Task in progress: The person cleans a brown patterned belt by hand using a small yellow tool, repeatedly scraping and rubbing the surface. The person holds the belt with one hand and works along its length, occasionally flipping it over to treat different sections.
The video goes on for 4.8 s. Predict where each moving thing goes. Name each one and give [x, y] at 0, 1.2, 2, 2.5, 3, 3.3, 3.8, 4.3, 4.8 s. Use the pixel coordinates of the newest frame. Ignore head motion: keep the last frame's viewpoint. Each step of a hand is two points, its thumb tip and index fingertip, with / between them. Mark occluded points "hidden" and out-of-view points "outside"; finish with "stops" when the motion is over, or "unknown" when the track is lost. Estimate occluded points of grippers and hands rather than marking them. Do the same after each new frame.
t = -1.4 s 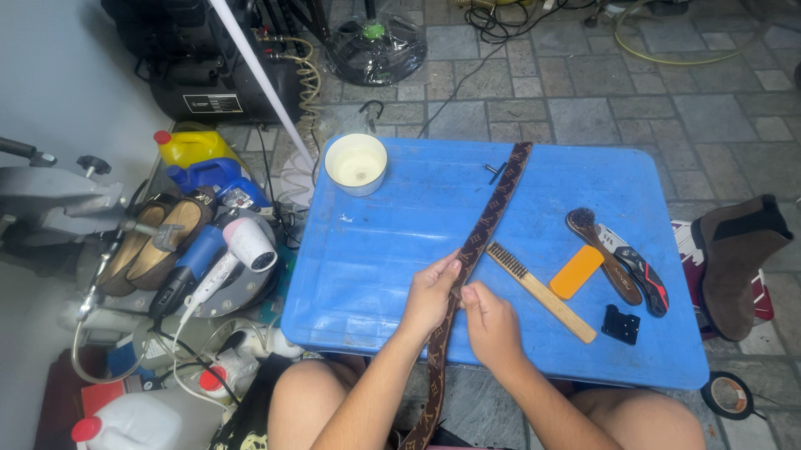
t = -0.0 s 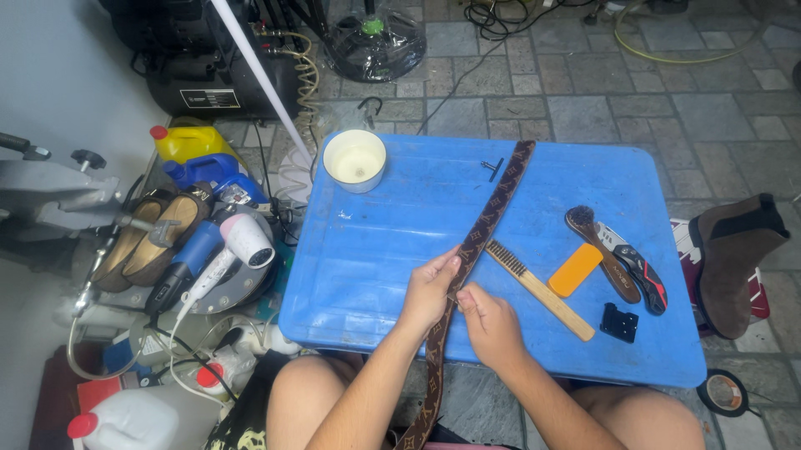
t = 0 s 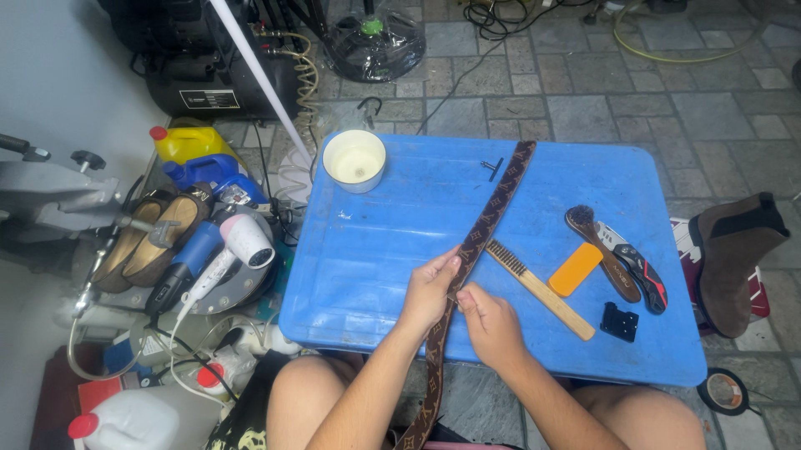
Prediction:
brown patterned belt: [464, 260] [463, 264] [461, 285] [454, 305] [460, 303] [458, 302] [460, 299] [457, 298] [461, 293]
small yellow blade tool: hidden hidden [503, 288] [494, 290] [482, 309] [469, 301] [472, 303] [469, 303] [466, 306]
left hand: [458, 259]/[464, 246] [458, 259]/[463, 245] [447, 325]/[439, 285] [432, 423]/[411, 368] [427, 345]/[421, 332] [429, 337]/[423, 327] stops
right hand: [462, 293]/[464, 305] [463, 309]/[463, 323] [500, 299]/[500, 287] [492, 299]/[492, 284] [473, 312]/[475, 295] [473, 313]/[471, 300] [467, 307]/[465, 301] [463, 310]/[458, 308] [462, 312]/[461, 314]

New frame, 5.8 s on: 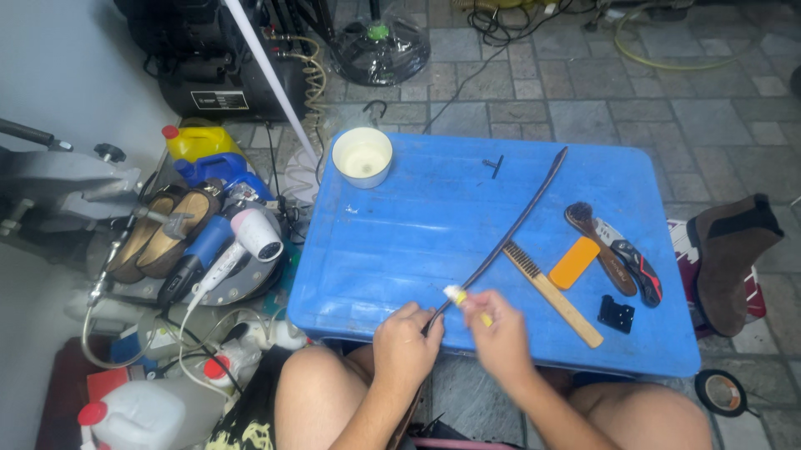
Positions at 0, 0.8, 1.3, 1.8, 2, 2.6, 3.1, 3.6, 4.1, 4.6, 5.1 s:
brown patterned belt: [468, 284] [469, 284] [468, 285] [471, 282] [475, 277] [464, 263] [481, 273] [487, 270] [483, 282] stops
small yellow blade tool: [466, 304] [459, 312] [458, 314] [485, 275] [503, 281] [475, 251] [475, 280] [481, 279] stops
left hand: [442, 318]/[436, 312] [442, 319]/[436, 313] [440, 321]/[434, 314] [440, 325]/[433, 316] [449, 302]/[442, 304] [455, 299]/[447, 293] [462, 300]/[454, 303] [464, 300]/[455, 306] [465, 300]/[457, 304] [465, 303]/[457, 305] [472, 303]/[463, 296]
right hand: [469, 305]/[468, 308] [464, 307]/[463, 306] [460, 310]/[458, 309] [489, 283]/[488, 281] [502, 275]/[497, 281] [479, 254]/[477, 260] [485, 282]/[482, 292] stops

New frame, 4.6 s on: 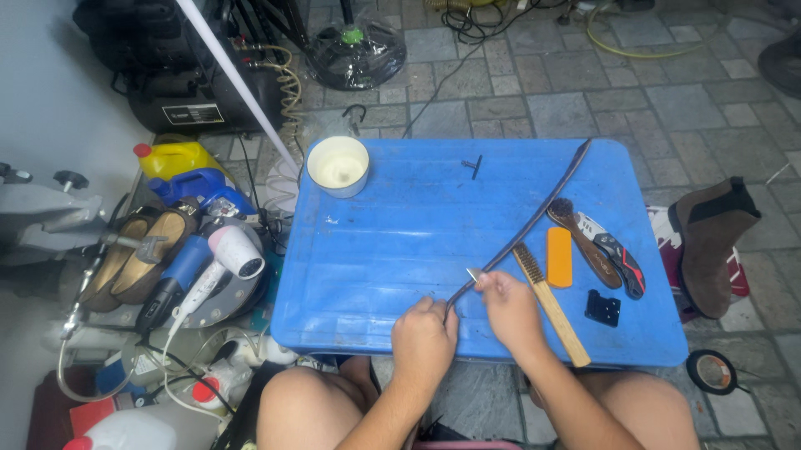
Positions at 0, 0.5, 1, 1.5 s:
left hand: [451, 310]/[444, 313] [458, 310]/[449, 304] [461, 268]/[474, 263] [465, 272]/[474, 266]

